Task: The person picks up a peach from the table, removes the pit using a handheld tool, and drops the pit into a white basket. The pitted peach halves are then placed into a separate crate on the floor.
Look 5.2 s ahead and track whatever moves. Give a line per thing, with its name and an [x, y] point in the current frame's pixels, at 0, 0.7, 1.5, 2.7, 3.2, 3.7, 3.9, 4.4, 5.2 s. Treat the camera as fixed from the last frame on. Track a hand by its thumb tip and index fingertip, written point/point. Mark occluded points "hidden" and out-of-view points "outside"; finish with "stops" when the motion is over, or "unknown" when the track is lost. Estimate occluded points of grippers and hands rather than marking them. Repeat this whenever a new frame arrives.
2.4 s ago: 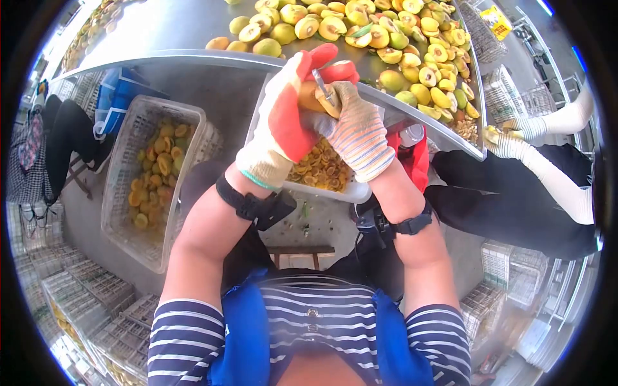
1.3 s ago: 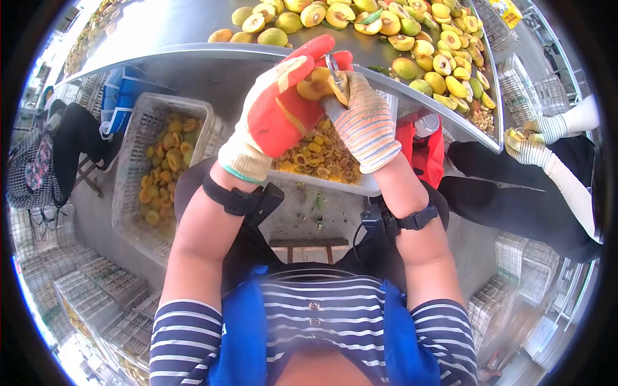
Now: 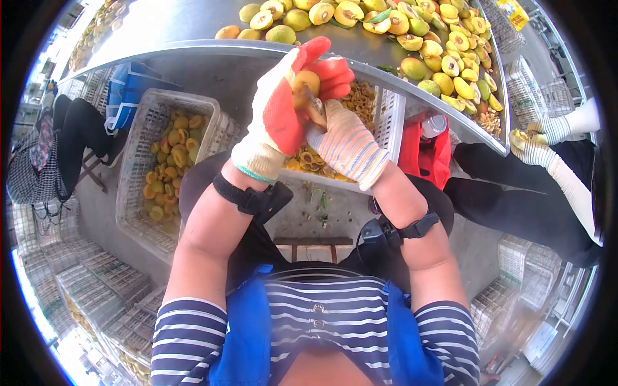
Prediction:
metal pitting knife: [312, 102] [321, 113] [325, 100] [316, 112] [315, 115] [317, 127] [349, 109] [412, 76] [350, 65]
yellow peach half: [305, 85] [319, 97] [311, 92] [311, 94] [315, 96] [305, 91] [299, 90] [146, 154] hidden
yellow-green peach half: [413, 69] [413, 69] [413, 69] [413, 69] [413, 69] [413, 69] [413, 69] [413, 69] [325, 85]
left hand: [314, 61]/[329, 44] [324, 61]/[344, 61] [305, 52]/[328, 48] [305, 55]/[329, 51] [309, 56]/[330, 52] [294, 53]/[318, 49] [289, 52]/[310, 48] [87, 114]/[91, 102] [302, 52]/[335, 42]
right hand: [300, 127]/[312, 112] [303, 144]/[301, 134] [319, 131]/[326, 117] [298, 140]/[302, 121] [303, 155]/[298, 144] [317, 159]/[317, 143] [345, 146]/[357, 118] [409, 100]/[418, 89] [335, 81]/[348, 68]

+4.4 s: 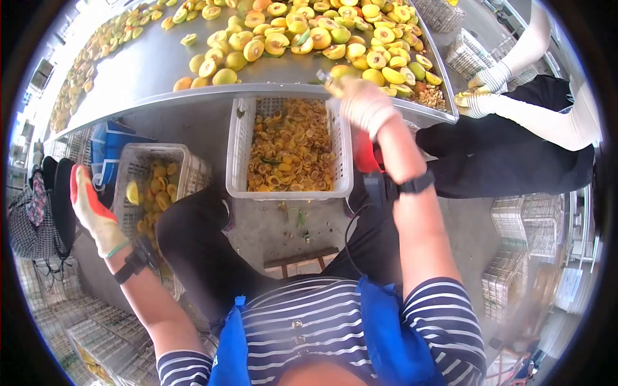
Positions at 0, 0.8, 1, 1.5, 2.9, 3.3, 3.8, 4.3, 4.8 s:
metal pitting knife: [327, 81] [270, 89] [257, 105] [251, 127] [254, 137] [249, 141] [295, 146] [312, 29] [341, 37]
yellow-green peach half: [343, 73] [269, 111] [260, 110] [254, 117] [265, 126] [267, 129] [217, 128] hidden hidden
left hand: [83, 163]/[84, 155] [222, 91]/[248, 76] [204, 89]/[236, 78] [218, 90]/[246, 87] [254, 89]/[273, 103] [249, 91]/[277, 101] [188, 99]/[214, 94] [192, 87]/[206, 80] [221, 83]/[237, 80]
right hand: [329, 101]/[338, 90] [260, 105]/[271, 92] [251, 125]/[262, 107] [266, 142]/[268, 129] [246, 167]/[246, 158] [246, 174]/[246, 170] [301, 164]/[307, 148] [304, 46]/[318, 44] [326, 55]/[335, 55]

